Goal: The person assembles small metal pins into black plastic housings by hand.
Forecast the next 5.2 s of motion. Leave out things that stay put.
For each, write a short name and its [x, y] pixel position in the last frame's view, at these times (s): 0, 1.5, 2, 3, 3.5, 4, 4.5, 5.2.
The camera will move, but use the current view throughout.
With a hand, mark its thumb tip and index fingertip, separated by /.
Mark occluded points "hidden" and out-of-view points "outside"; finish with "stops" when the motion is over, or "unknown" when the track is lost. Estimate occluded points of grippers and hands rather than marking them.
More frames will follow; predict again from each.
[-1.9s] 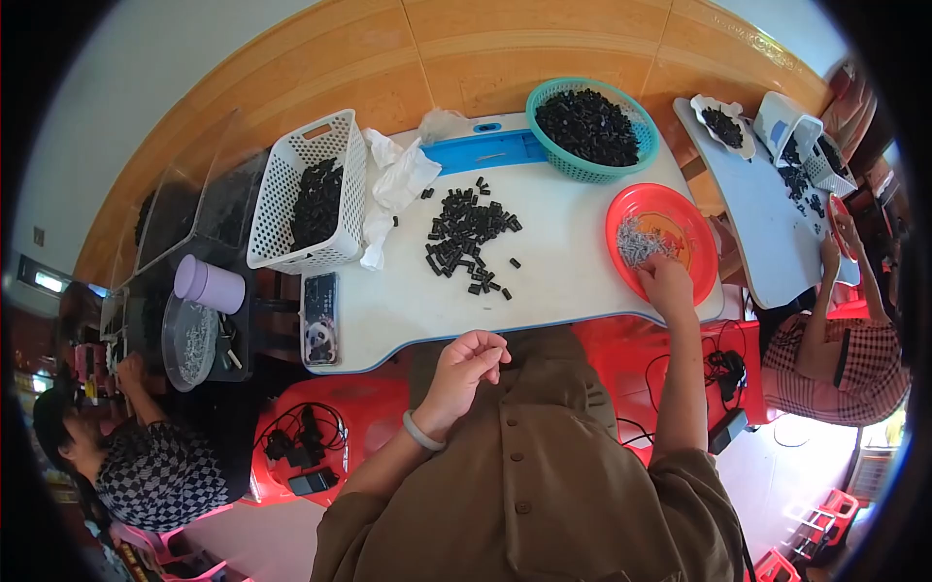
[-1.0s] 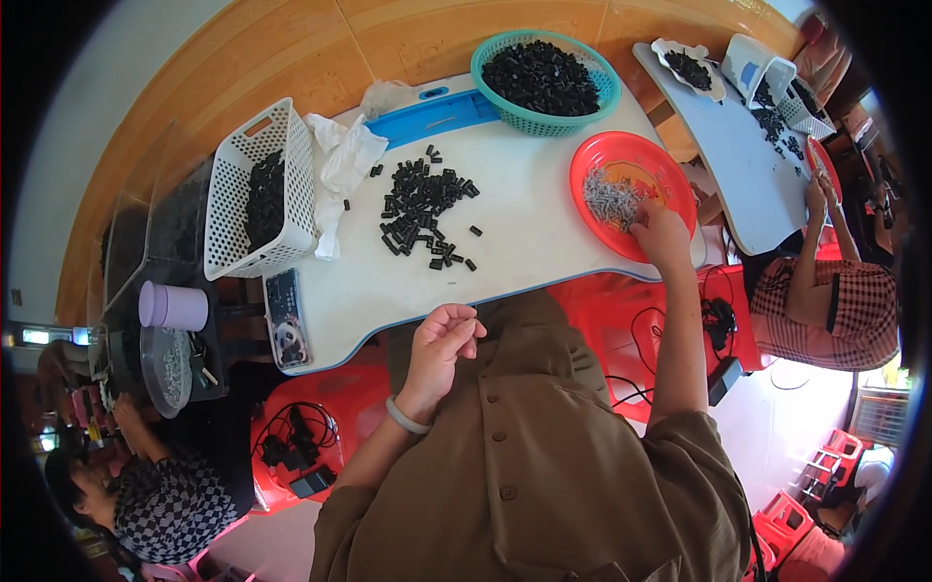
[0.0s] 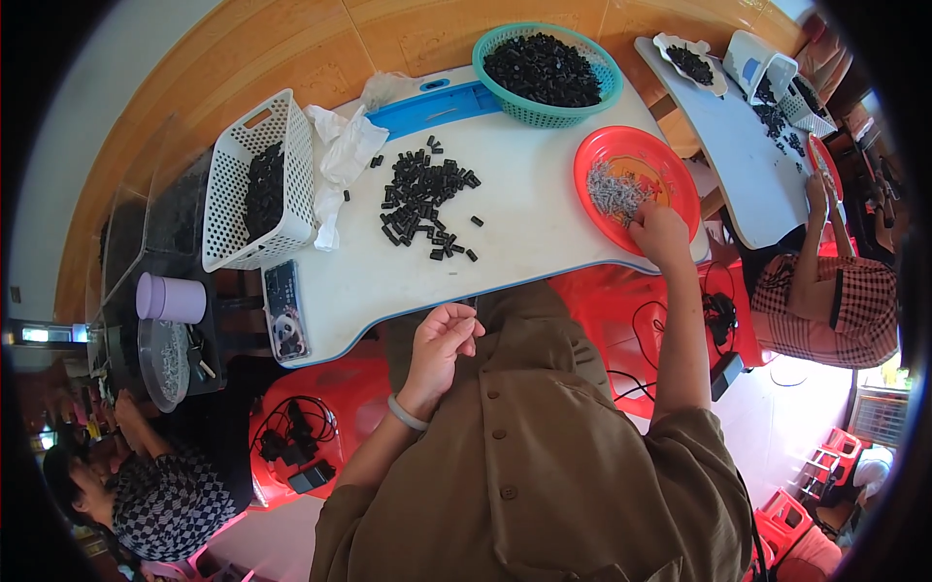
black plastic housing: hidden hidden hidden [479, 340] [469, 330] [461, 326] stops
small metal pin: hidden [510, 297] [500, 289] [483, 334] hidden hidden hidden hidden
small black plastic cap: hidden hidden hidden hidden [491, 279] [479, 289] [482, 292] [485, 298]
left hand: [468, 322]/[472, 317] [495, 305]/[492, 295] [449, 296]/[463, 274] [489, 355]/[473, 341] [475, 342]/[467, 331] [469, 334]/[461, 325] stops
right hand: [637, 226]/[641, 225] [508, 301]/[505, 300] [513, 289]/[509, 285] [498, 336]/[492, 331] [505, 289]/[476, 265] [484, 289]/[468, 265] [492, 279]/[487, 266] [494, 302]/[477, 289]

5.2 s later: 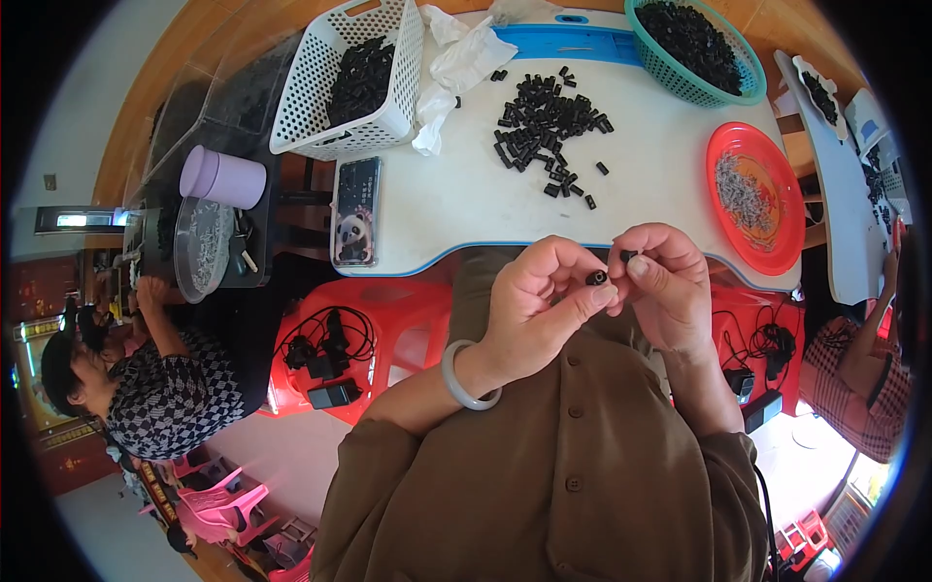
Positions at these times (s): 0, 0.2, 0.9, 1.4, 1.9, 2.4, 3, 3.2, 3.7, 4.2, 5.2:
black plastic housing: [596, 278] [599, 279] [605, 281] [606, 289] [613, 292] [616, 292] [606, 292] [613, 296] [615, 296] [593, 290] hidden
small black plastic cap: [628, 256] [630, 266] [634, 261] [637, 256] [646, 270] [629, 289] [628, 289] [628, 289] [628, 290] hidden hidden
left hand: [606, 296]/[598, 278] [608, 294]/[600, 277] [611, 294]/[601, 280] [615, 309]/[605, 284] [620, 309]/[611, 294] [618, 307]/[604, 299] [612, 303]/[598, 299] [621, 306]/[605, 301] [616, 314]/[607, 299] [599, 296]/[601, 281] [603, 294]/[599, 288]
right hand: [636, 264]/[622, 243] [640, 273]/[628, 252] [603, 295]/[584, 287] [641, 261]/[625, 243] [662, 274]/[639, 253] [641, 292]/[623, 276] [626, 297]/[597, 280] [632, 301]/[606, 276] [653, 286]/[619, 295] [593, 300]/[594, 307] [606, 280]/[586, 295]

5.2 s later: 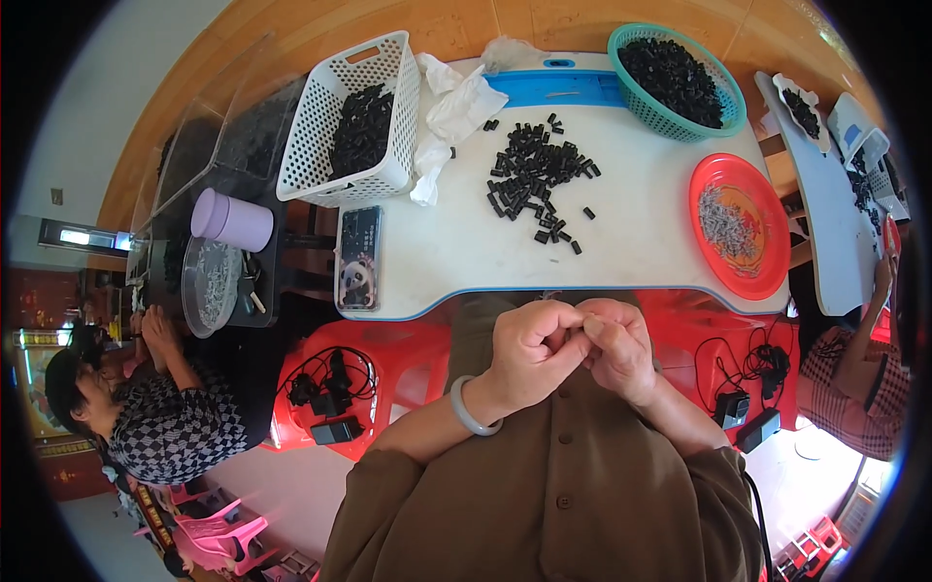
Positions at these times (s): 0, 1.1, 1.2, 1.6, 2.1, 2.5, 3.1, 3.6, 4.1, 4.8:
black plastic housing: [588, 212] [588, 212] [588, 212] [596, 217] [614, 313] [587, 295] [580, 295] [587, 300] [610, 322] [591, 355]
left hand: [587, 335]/[582, 330] [511, 236]/[510, 226] [547, 270]/[546, 264] [543, 281]/[542, 264] [611, 323]/[616, 297] [576, 295]/[571, 291] [579, 303]/[570, 297] [586, 310]/[576, 300] [609, 336]/[603, 321] [596, 374]/[595, 348]
right hand: [589, 322]/[570, 337] [609, 227]/[610, 220] [602, 219]/[603, 208] [599, 226]/[598, 217] [625, 306]/[619, 290] [600, 305]/[590, 292] [738, 268]/[746, 267] [731, 249]/[732, 247] [703, 251]/[704, 239] [619, 363]/[614, 345]

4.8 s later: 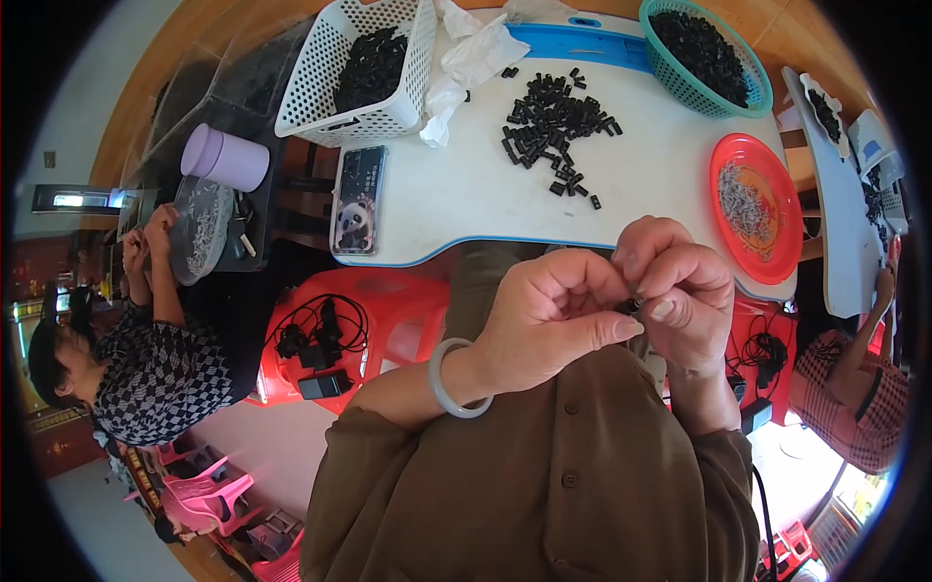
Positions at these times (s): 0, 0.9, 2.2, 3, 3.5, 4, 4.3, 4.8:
black plastic housing: [628, 307] [581, 291] [556, 264] [545, 257] [546, 256] [547, 259] [551, 258] [555, 258]
left hand: [623, 331]/[623, 303] [589, 310]/[582, 291] [566, 279]/[552, 266] [552, 271]/[542, 259] [555, 269]/[542, 258] [554, 272]/[542, 262] [557, 272]/[546, 264] [562, 272]/[551, 263]
right hand: [654, 320]/[649, 300] [652, 200]/[647, 187] [574, 164]/[566, 154] [570, 160]/[561, 148] [589, 172]/[581, 163] [602, 147]/[595, 137] [599, 138]/[591, 118] [624, 176]/[614, 163]

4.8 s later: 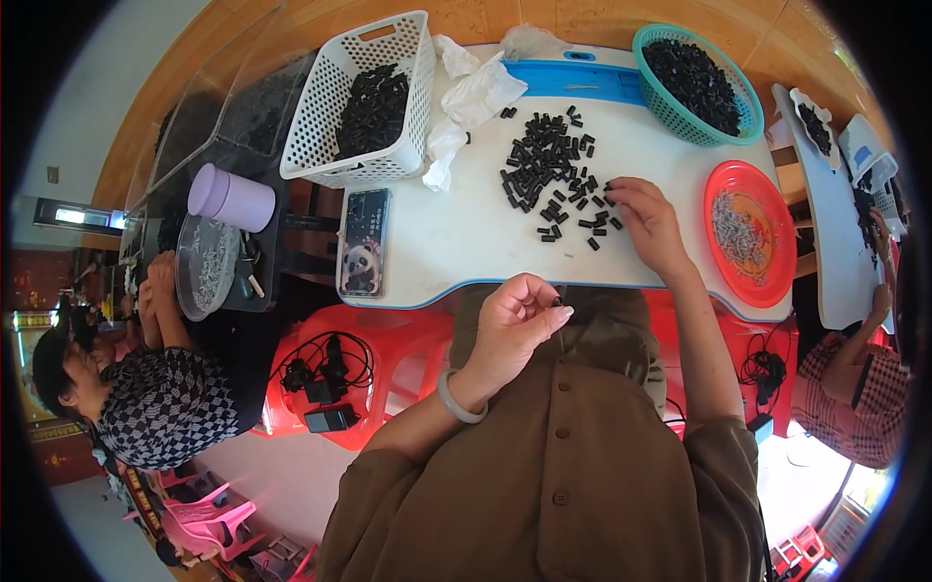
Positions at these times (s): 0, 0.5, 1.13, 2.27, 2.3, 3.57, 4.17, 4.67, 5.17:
black plastic housing: [556, 303] [556, 304] [548, 298] [577, 349] [577, 349] [572, 368] [563, 376] [550, 376] [555, 369]
small black plastic cap: hidden hidden hidden [598, 294] [599, 297] hidden [570, 371] hidden hidden
left hand: [563, 314]/[553, 307] [561, 315]/[552, 308] [553, 308]/[542, 303] [584, 370]/[571, 347] [582, 372]/[570, 349] [576, 387]/[567, 374] [566, 403]/[550, 378] [564, 393]/[549, 370] [565, 393]/[549, 371]
right hand: [621, 214]/[611, 202] [620, 177]/[618, 175] [594, 174]/[589, 169] [608, 299]/[605, 281] [606, 304]/[605, 285] [601, 366]/[585, 372] [595, 368]/[579, 374] [578, 388]/[576, 381] [587, 362]/[565, 371]

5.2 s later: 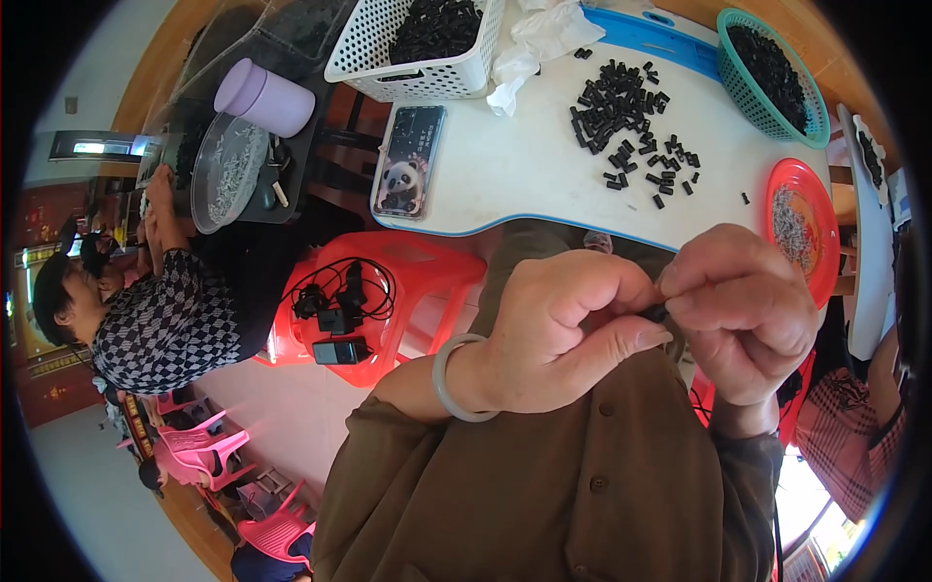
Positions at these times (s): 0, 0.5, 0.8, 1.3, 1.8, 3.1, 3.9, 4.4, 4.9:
black plastic housing: [654, 313] [651, 325] [630, 350] [627, 390] [627, 416] [645, 361] hidden hidden [437, 24]
small black plastic cap: hidden hidden hidden [640, 388] hidden [657, 352] hidden hidden hidden
left hand: [657, 344]/[641, 315] [655, 352]/[640, 326] [638, 366]/[625, 349] [629, 404]/[610, 390] [628, 432]/[616, 410] [646, 382]/[639, 367] [642, 352]/[637, 342] [634, 345]/[631, 334] [446, 40]/[430, 33]
right hand: [688, 311]/[678, 313] [672, 322]/[674, 322] [660, 354]/[652, 365] [642, 399]/[647, 383] [648, 420]/[641, 431] [686, 370]/[657, 364] [632, 339]/[624, 352] [623, 333]/[615, 349] [738, 216]/[744, 200]

